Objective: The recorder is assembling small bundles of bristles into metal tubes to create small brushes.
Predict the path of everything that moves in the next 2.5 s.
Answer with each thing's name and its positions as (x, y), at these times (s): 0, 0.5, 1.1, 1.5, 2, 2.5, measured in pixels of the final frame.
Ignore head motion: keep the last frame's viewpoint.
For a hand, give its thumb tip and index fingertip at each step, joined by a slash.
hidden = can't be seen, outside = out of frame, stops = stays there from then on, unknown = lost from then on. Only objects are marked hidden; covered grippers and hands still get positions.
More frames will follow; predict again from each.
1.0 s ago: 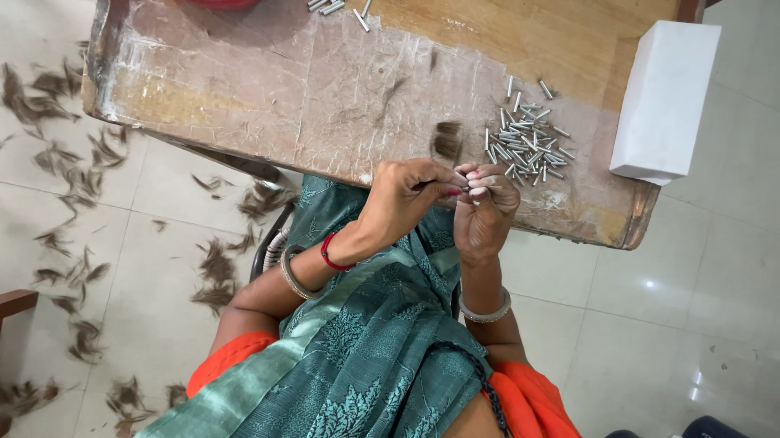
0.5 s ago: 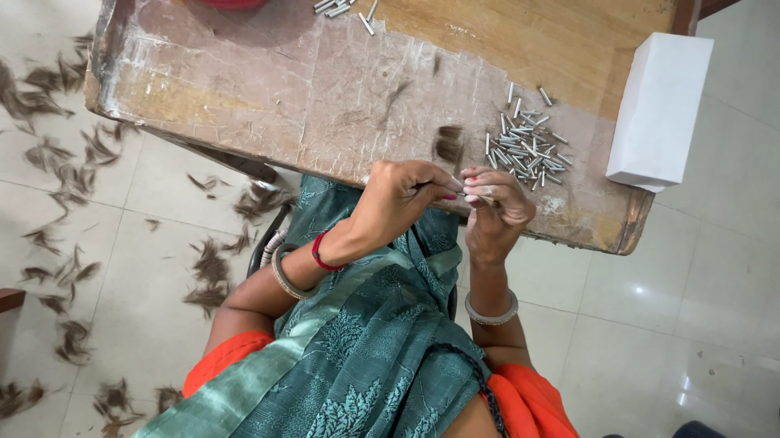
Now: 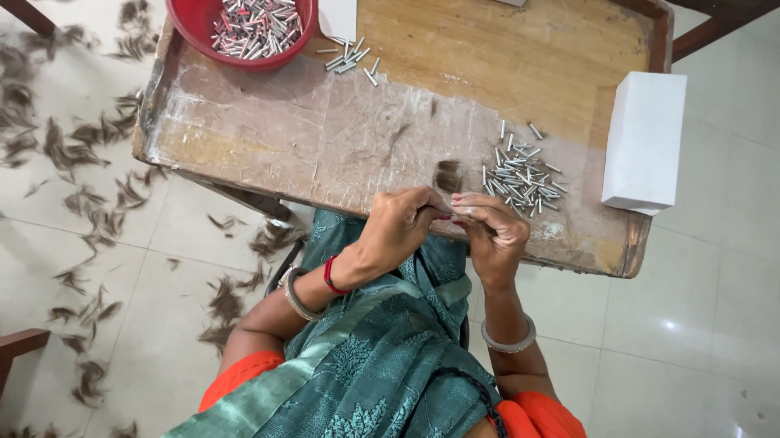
small metal tube with brown bristles: (451, 212) (445, 195) stops
left hand: (434, 208)/(442, 206) (439, 195)/(436, 193) (436, 191)/(433, 188) stops
right hand: (455, 210)/(455, 206) (449, 201)/(452, 191) (477, 199)/(464, 177) (478, 199)/(457, 188) (457, 207)/(448, 178) (462, 203)/(451, 190)

